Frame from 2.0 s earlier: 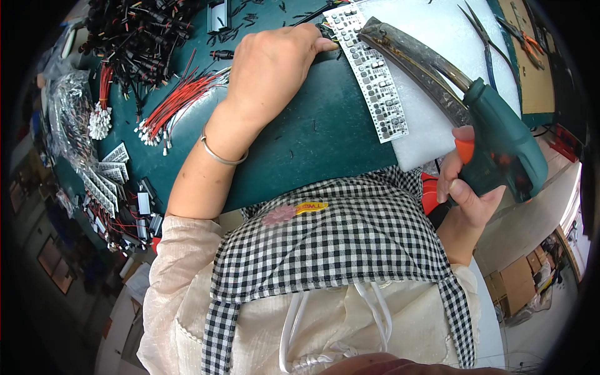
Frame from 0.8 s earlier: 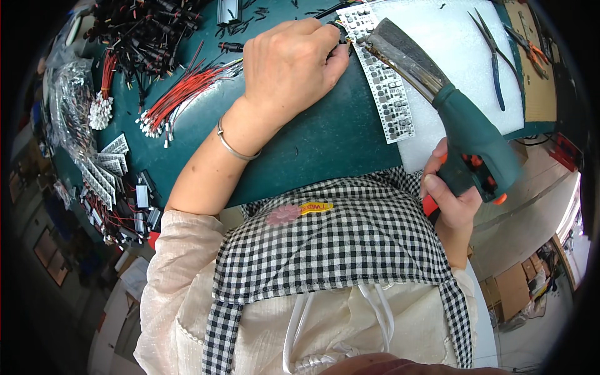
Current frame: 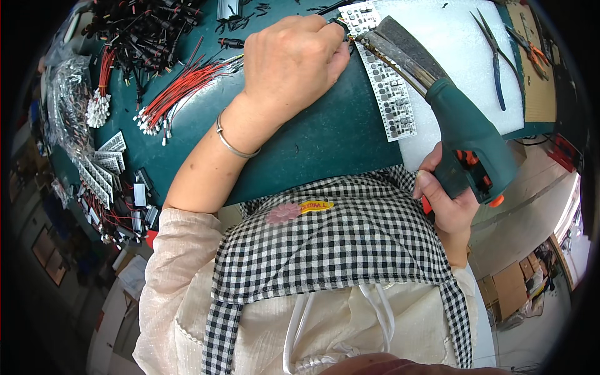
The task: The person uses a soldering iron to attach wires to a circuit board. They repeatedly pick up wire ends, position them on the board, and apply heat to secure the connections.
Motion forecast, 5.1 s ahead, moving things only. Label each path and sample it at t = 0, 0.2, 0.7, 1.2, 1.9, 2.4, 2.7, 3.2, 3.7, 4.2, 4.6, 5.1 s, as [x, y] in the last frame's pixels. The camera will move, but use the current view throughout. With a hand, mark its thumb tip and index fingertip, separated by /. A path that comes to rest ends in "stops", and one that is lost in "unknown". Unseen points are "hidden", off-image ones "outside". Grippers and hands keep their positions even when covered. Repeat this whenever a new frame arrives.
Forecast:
green soldering gun: [459, 124] [494, 127] [498, 131] [494, 134] [479, 138] [458, 132] [459, 130] [500, 136] [496, 130] [497, 129] [482, 121] [458, 103]
short black connector cable: [319, 43] [319, 43] [318, 44] [320, 46] [319, 44] [319, 44] [320, 44] [319, 44] [318, 42] [313, 55] stops
left hand: [339, 45]/[324, 50] [339, 43]/[324, 48] [339, 45]/[325, 47] [345, 35]/[340, 28] [332, 43]/[341, 40] [335, 48]/[341, 42] [335, 49]/[337, 47] [335, 49]/[335, 49] [334, 45]/[338, 43] [332, 24]/[322, 15] [337, 27]/[330, 21] [333, 26]/[330, 25]
right hand: [417, 175]/[430, 140] [445, 179]/[460, 132] [451, 181]/[473, 128] [449, 186]/[474, 130] [434, 184]/[453, 139] [419, 181]/[430, 152] [417, 179]/[430, 153] [452, 183]/[472, 126] [449, 179]/[470, 123] [452, 177]/[469, 122] [438, 172]/[456, 120] [417, 158]/[432, 126]

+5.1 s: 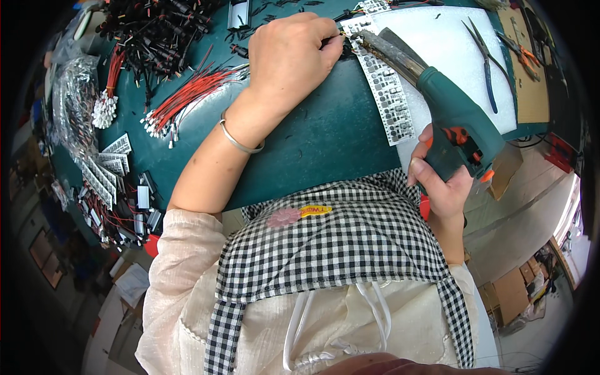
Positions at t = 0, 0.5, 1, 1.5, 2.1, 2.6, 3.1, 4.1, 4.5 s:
green soldering gun: [450, 107] [483, 112] [492, 119] [504, 123] [508, 129] [506, 97] [499, 91] [495, 89] [475, 92]
short black connector cable: hidden hidden hidden [255, 73] [250, 79] [382, 124] [376, 135] [371, 131] [368, 125]
left hand: [335, 38]/[332, 37] [339, 37]/[327, 41] [334, 41]/[327, 44] [285, 43]/[290, 31] [266, 83]/[261, 73] [391, 133]/[396, 121] [399, 146]/[396, 136] [390, 130]/[391, 124] [390, 122]/[388, 117]
right hand: [414, 160]/[427, 129] [438, 162]/[452, 113] [443, 169]/[455, 117] [455, 170]/[467, 116] [459, 173]/[471, 120] [430, 138]/[463, 88] [426, 136]/[462, 89] [416, 133]/[451, 88] [406, 132]/[436, 92]

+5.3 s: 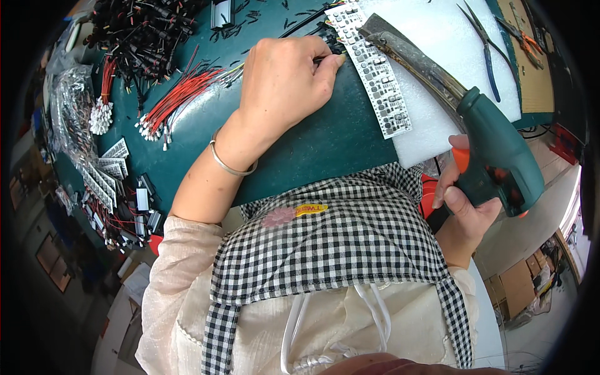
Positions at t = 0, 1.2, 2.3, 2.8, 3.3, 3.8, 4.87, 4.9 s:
green soldering gun: [491, 133] [463, 118] [487, 126] [473, 125] [469, 125] [495, 125] [495, 141] [495, 141]
right hand: [447, 188]/[471, 130] [428, 171]/[443, 131] [448, 184]/[466, 128] [437, 181]/[457, 136] [433, 180]/[452, 135] [450, 183]/[471, 126] [450, 195]/[473, 137] [450, 195]/[472, 138]

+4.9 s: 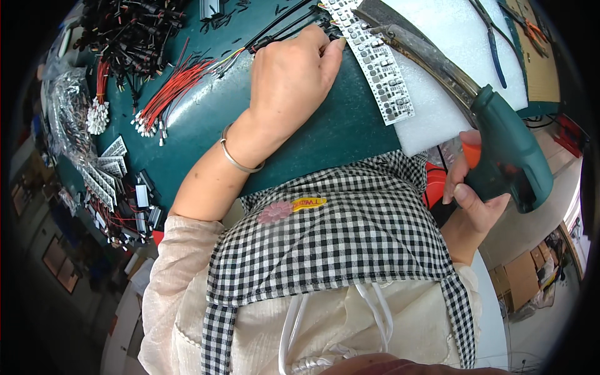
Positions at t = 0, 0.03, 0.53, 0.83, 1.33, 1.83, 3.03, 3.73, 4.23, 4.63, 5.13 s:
green soldering gun: [502, 129] [502, 129] [499, 129] [499, 129] [496, 128] [484, 133] [493, 126] [497, 127] [490, 125] [492, 101] [502, 121]
left hand: [342, 44]/[322, 50] [342, 44]/[322, 50] [333, 34]/[327, 55] [333, 36]/[326, 57] [333, 35]/[321, 50] [340, 42]/[323, 40] [343, 43]/[325, 43] [328, 44]/[318, 45] [331, 45]/[327, 36] [334, 46]/[338, 26] [341, 49]/[347, 35]
right hand: [456, 185]/[479, 124] [456, 185]/[478, 125] [453, 186]/[473, 127] [451, 185]/[477, 125] [448, 183]/[477, 121] [436, 189]/[452, 131] [441, 178]/[462, 127] [447, 180]/[472, 123] [450, 173]/[471, 119] [438, 152]/[448, 89] [450, 167]/[460, 109]

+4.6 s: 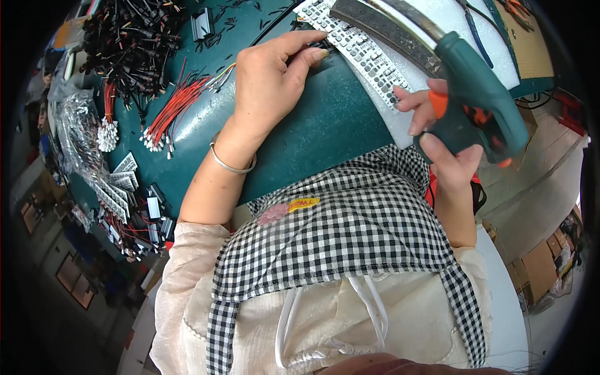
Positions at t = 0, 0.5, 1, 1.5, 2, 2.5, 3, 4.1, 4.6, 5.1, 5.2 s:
green soldering gun: [472, 79] [489, 98] [479, 131] [458, 121] [465, 125] [494, 107] [461, 84] [497, 37] [484, 32] [491, 35] [490, 35]
short black connector cable: [305, 58] [305, 58] [304, 62] [304, 65] [304, 65] [302, 64] [293, 64] stops
short black connector cable: hidden hidden hidden hidden hidden hidden hidden [241, 86] [362, 104] [358, 106] [360, 112]
left hand: [317, 52]/[318, 33] [323, 54]/[326, 40] [318, 51]/[328, 40] [314, 55]/[328, 48] [315, 55]/[329, 48] [315, 53]/[326, 46] [284, 74]/[287, 63] [256, 70]/[264, 74] [380, 115]/[384, 94] [376, 96]/[383, 104] [380, 102]/[387, 114]
right hand: [425, 138]/[428, 76] [440, 153]/[445, 94] [437, 182]/[440, 133] [422, 169]/[429, 132] [428, 171]/[437, 132] [446, 160]/[453, 93] [421, 146]/[420, 77] [423, 102]/[448, 39] [404, 99]/[438, 40] [411, 94]/[442, 38] [411, 94]/[440, 38]

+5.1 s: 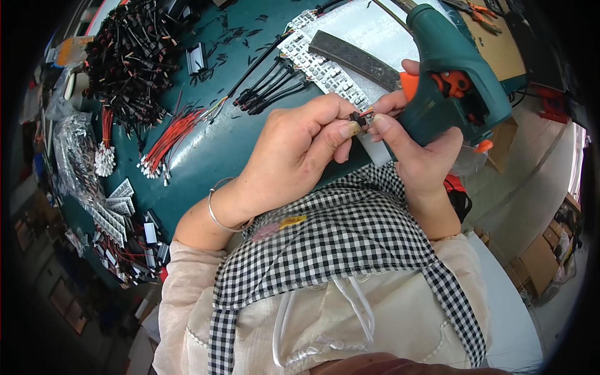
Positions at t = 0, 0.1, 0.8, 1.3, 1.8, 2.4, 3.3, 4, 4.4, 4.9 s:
green soldering gun: [448, 51] [447, 50] [445, 48] [446, 52] [449, 51] [440, 43] [426, 65] [463, 135] [453, 131] [441, 126]
short black connector cable: [335, 131] [336, 137] [341, 145] [340, 150] [337, 131] [334, 124] [319, 112] [291, 99] stops
left hand: [349, 122]/[357, 127] [353, 126]/[360, 136] [362, 127]/[370, 146] [356, 125]/[371, 153] [356, 120]/[358, 126] [352, 117]/[348, 113] [344, 103]/[332, 106] [311, 95]/[290, 103] [311, 95]/[292, 103] [314, 93]/[295, 101]
right hand: [379, 116]/[404, 62] [380, 116]/[403, 62] [377, 118]/[402, 59] [377, 118]/[403, 58] [372, 117]/[402, 60] [373, 115]/[398, 65] [368, 120]/[384, 80] [429, 193]/[441, 140] [423, 189]/[434, 139] [411, 185]/[423, 137]

